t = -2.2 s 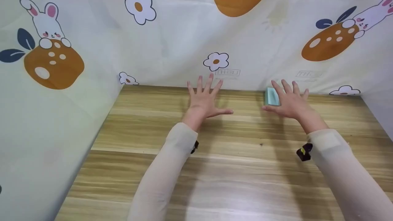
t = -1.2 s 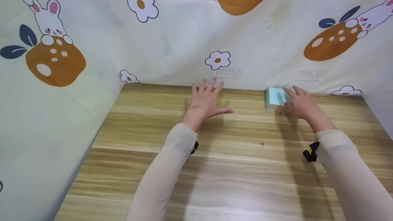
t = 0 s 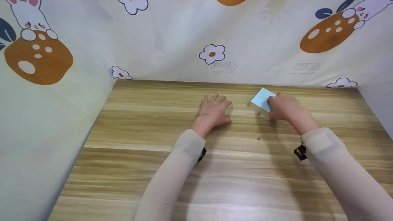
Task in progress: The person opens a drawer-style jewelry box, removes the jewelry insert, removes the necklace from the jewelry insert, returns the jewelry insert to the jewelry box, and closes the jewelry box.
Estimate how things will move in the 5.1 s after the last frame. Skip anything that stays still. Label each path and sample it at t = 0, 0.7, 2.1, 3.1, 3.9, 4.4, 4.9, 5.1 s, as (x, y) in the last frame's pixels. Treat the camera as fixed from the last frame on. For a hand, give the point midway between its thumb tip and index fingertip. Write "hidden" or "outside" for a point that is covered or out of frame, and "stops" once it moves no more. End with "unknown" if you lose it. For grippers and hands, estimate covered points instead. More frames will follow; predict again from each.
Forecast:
light blue drawer-style jewelry box: (263, 103) (254, 108) (250, 113) (250, 114) (250, 114) (249, 114) stops
right hand: (270, 110) (260, 117) (247, 114) stops

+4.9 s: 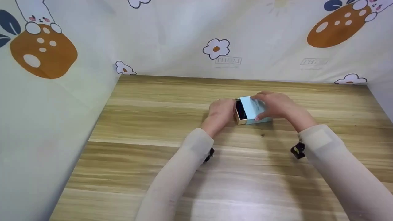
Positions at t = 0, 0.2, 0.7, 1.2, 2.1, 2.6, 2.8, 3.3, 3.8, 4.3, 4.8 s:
left hand: (229, 112) (225, 112) (222, 114) (219, 114) (215, 115) (215, 115) (216, 114) (222, 106) (231, 107) (234, 113) (234, 112)

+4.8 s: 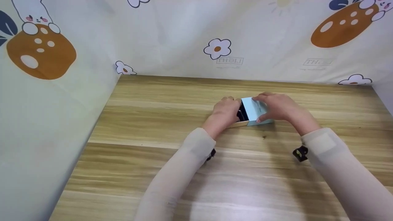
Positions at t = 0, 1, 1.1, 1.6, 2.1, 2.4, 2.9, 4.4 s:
left hand: (236, 114) (236, 111) (237, 111) (238, 112) (237, 111) (237, 110) (236, 108) (232, 103)

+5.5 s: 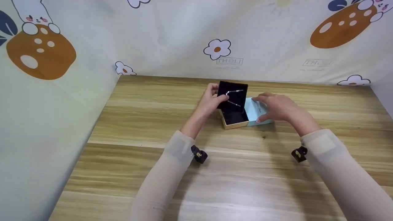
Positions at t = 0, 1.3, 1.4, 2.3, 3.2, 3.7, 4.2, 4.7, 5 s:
black foam jewelry insert: (232, 96) (234, 85) (235, 85) (233, 89) (230, 83) (230, 83) (223, 85) (222, 85) (220, 83)
left hand: (223, 94) (228, 90) (229, 89) (227, 91) (225, 89) (223, 88) (221, 89) (221, 90) (218, 87)
right hand: (253, 112) (242, 93) (243, 91) (244, 83) (234, 89) (235, 90) (230, 90) (228, 93) (229, 89)

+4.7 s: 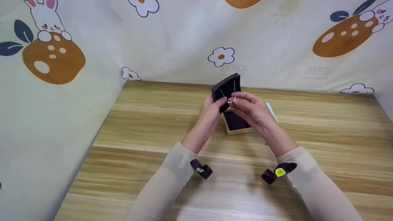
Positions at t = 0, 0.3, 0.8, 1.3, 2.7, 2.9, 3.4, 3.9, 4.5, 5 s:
black foam jewelry insert: (225, 91) (224, 90) (220, 88) (221, 90) (229, 99) (229, 98) (229, 100) (229, 101) (223, 101) (219, 100)
silver necklace: (231, 101) (231, 95) (233, 91) (237, 91) (234, 73) (234, 69) (245, 55) (271, 47) (305, 48) (320, 54)
left hand: (224, 96) (222, 93) (217, 91) (218, 93) (226, 101) (225, 100) (225, 103) (224, 105) (218, 104) (215, 104)
right hand: (231, 100) (232, 96) (232, 90) (236, 90) (234, 70) (233, 65) (247, 50) (276, 43) (311, 44) (325, 50)

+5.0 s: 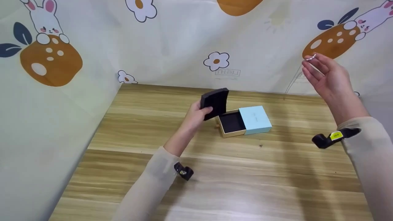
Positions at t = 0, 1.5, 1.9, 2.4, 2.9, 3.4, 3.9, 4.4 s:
silver necklace: (309, 60) (294, 111) (294, 115) (293, 118) stops
right hand: (313, 55) (303, 105) (300, 114) (297, 120) (299, 124) (302, 125) (301, 119) (285, 110)

